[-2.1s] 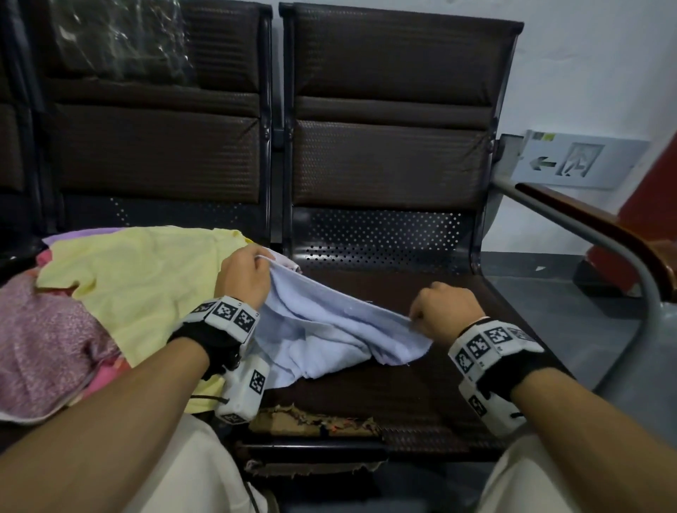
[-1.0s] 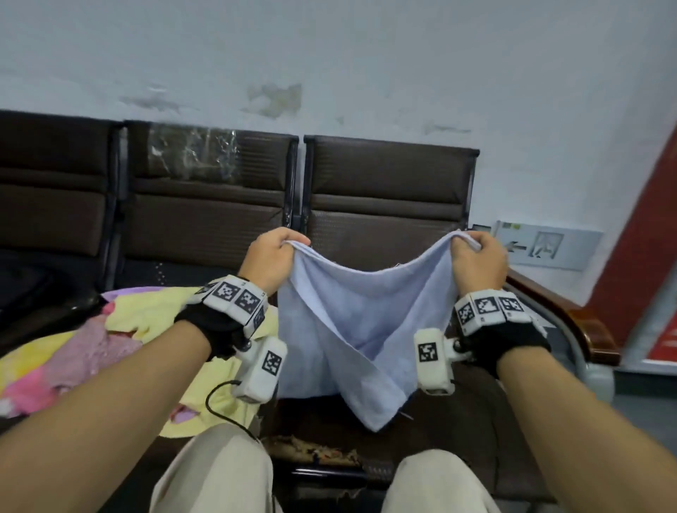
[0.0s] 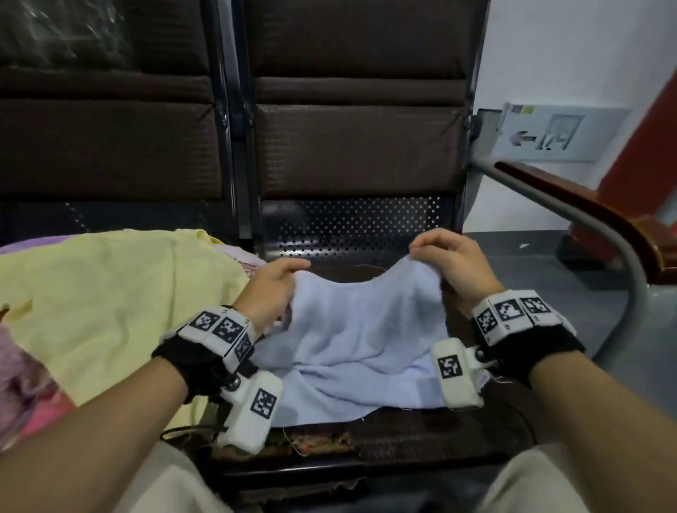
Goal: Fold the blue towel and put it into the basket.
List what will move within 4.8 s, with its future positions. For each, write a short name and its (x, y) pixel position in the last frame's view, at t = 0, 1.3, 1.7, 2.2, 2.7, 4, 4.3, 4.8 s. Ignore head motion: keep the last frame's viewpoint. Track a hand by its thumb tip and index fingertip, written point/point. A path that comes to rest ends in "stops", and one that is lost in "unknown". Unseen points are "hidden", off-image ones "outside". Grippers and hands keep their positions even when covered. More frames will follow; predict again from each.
light blue towel: (362, 347) (345, 359) (341, 350) (345, 325) (360, 146) (336, 356) (341, 342) (347, 354)
left hand: (289, 277)/(310, 267) (304, 276)/(319, 279) (294, 280)/(310, 270) (282, 219)/(303, 216) (272, 35)/(296, 39) (307, 323)/(309, 297) (328, 398)/(330, 360) (305, 336)/(304, 340)
right hand: (410, 255)/(409, 252) (348, 313)/(368, 319) (376, 292)/(369, 277) (402, 220)/(393, 222) (426, 24)/(425, 2) (375, 412)/(365, 366) (388, 359)/(371, 350) (388, 363)/(380, 334)

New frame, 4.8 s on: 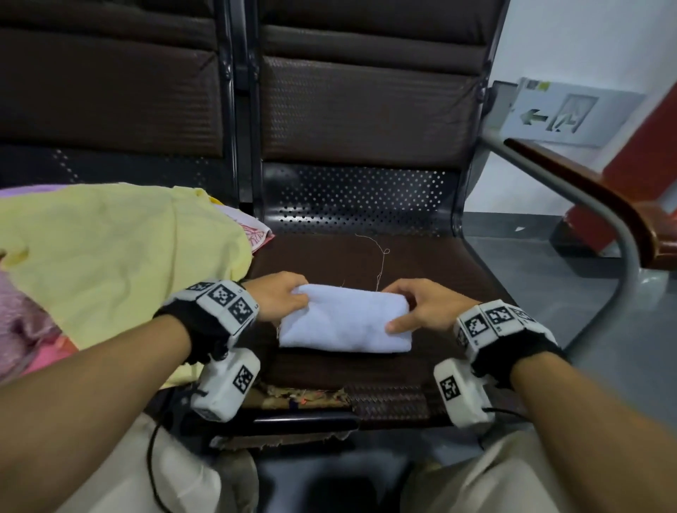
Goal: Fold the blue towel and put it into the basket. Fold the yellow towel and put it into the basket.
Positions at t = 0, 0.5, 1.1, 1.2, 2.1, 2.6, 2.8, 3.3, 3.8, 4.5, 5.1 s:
light blue towel: (345, 319) (339, 320) (437, 252) (493, 263) outside outside outside hidden hidden hidden hidden
pale yellow towel: (116, 254) (116, 254) (116, 254) (116, 254) (116, 254) (116, 254) (116, 254) (116, 254) (113, 265) (132, 252) (300, 265)
left hand: (305, 299)/(305, 303) (300, 298)/(301, 293) (438, 282)/(431, 260) (481, 284)/(465, 264) outside outside (670, 463)/outside (318, 252)/(325, 250) (121, 297)/(117, 256) (191, 280)/(175, 286) (304, 216)/(313, 217)
right hand: (385, 329)/(379, 301) (368, 306)/(388, 300) (490, 185)/(491, 175) (574, 200)/(575, 192) outside outside outside (391, 258)/(383, 262) (163, 310)/(186, 303) (237, 245)/(240, 248) (332, 228)/(321, 213)

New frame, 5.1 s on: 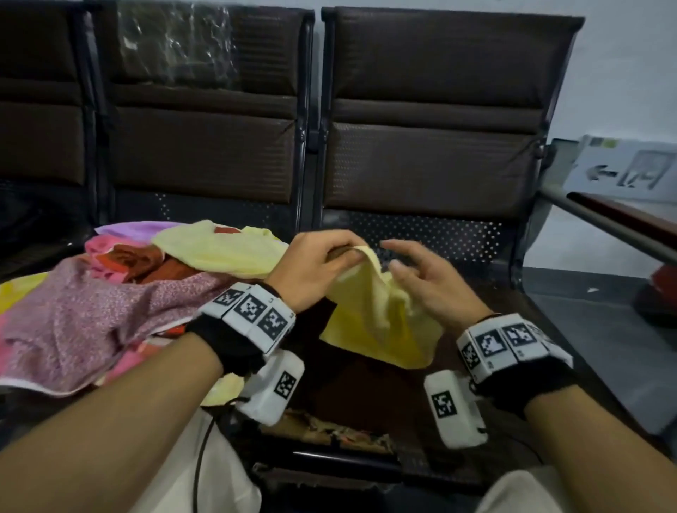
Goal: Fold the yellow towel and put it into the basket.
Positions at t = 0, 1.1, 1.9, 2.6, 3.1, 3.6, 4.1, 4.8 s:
pale yellow towel: (354, 296) (346, 304) (351, 320) (342, 321) (348, 316) (345, 324) (339, 318) (333, 330)
left hand: (362, 251)/(370, 252) (345, 228)/(343, 254) (325, 270)/(304, 284) (340, 272)/(346, 263) (322, 290)/(317, 291) (333, 279)/(340, 276) (331, 273)/(340, 269) (242, 249)/(245, 266)
right hand: (387, 265)/(376, 250) (370, 256)/(358, 236) (389, 262)/(384, 263) (347, 305)/(362, 305) (361, 276)/(374, 273) (342, 285)/(342, 281) (340, 272)/(345, 278) (409, 327)/(416, 294)

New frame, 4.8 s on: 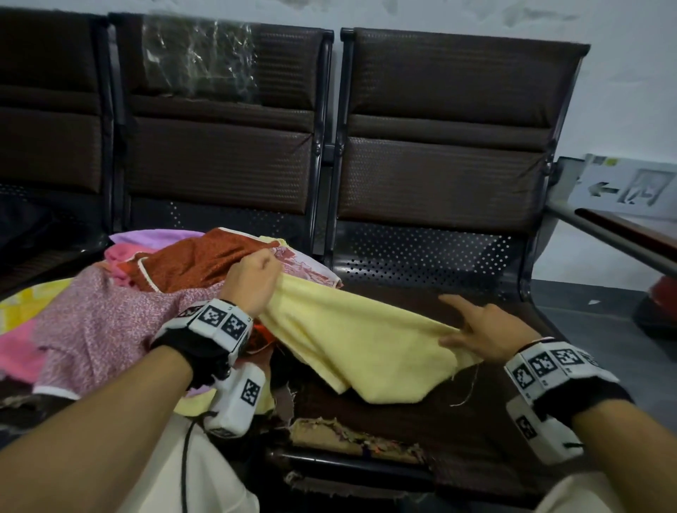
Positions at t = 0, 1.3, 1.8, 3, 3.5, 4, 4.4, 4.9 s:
pale yellow towel: (365, 341) (339, 332) (354, 320) (393, 362) (389, 378) stops
left hand: (273, 261)/(275, 277) (224, 258)/(234, 259) (242, 268)/(254, 245) (327, 265)/(338, 259) (363, 282)/(371, 275) (380, 287)/(391, 286) (366, 286)/(384, 283) (358, 282)/(372, 276)
right hand: (434, 338)/(437, 306) (440, 332)/(448, 329) (456, 264)/(457, 270) (471, 280)/(461, 279) (402, 294)/(400, 298) (384, 298)/(390, 299) (394, 307)/(417, 322) (437, 313)/(436, 309)

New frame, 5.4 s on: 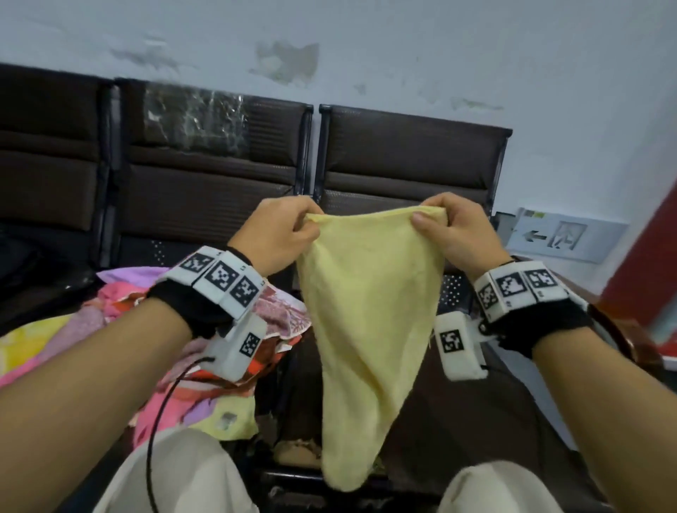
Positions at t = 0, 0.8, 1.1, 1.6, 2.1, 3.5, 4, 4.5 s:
pale yellow towel: (368, 317) (372, 433) (371, 416) (357, 405) (366, 402) (397, 337) outside outside
left hand: (310, 223)/(324, 220) (320, 385)/(341, 382) (322, 362)/(336, 357) (317, 368)/(323, 349) (324, 420)/(329, 413) (398, 348)/(392, 305) (608, 416)/(588, 405) outside
right hand: (411, 214)/(416, 214) (412, 401)/(412, 400) (404, 375)/(406, 375) (381, 433)/(383, 413) (405, 422)/(389, 411) (399, 314)/(409, 286) outside outside

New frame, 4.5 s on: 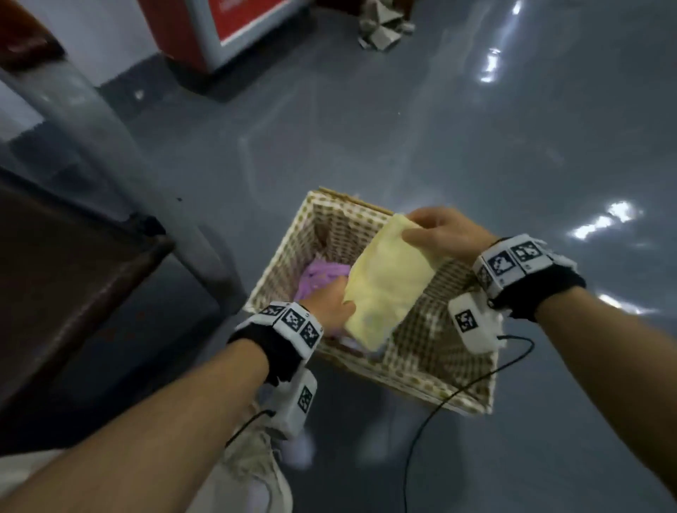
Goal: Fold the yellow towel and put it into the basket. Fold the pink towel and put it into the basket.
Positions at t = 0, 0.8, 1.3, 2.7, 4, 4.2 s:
pale yellow towel: (389, 281) (404, 344) hidden hidden hidden hidden
left hand: (350, 303)/(349, 287) (235, 261)/(244, 257) outside unknown
right hand: (404, 232)/(398, 232) (313, 242)/(316, 248) outside unknown

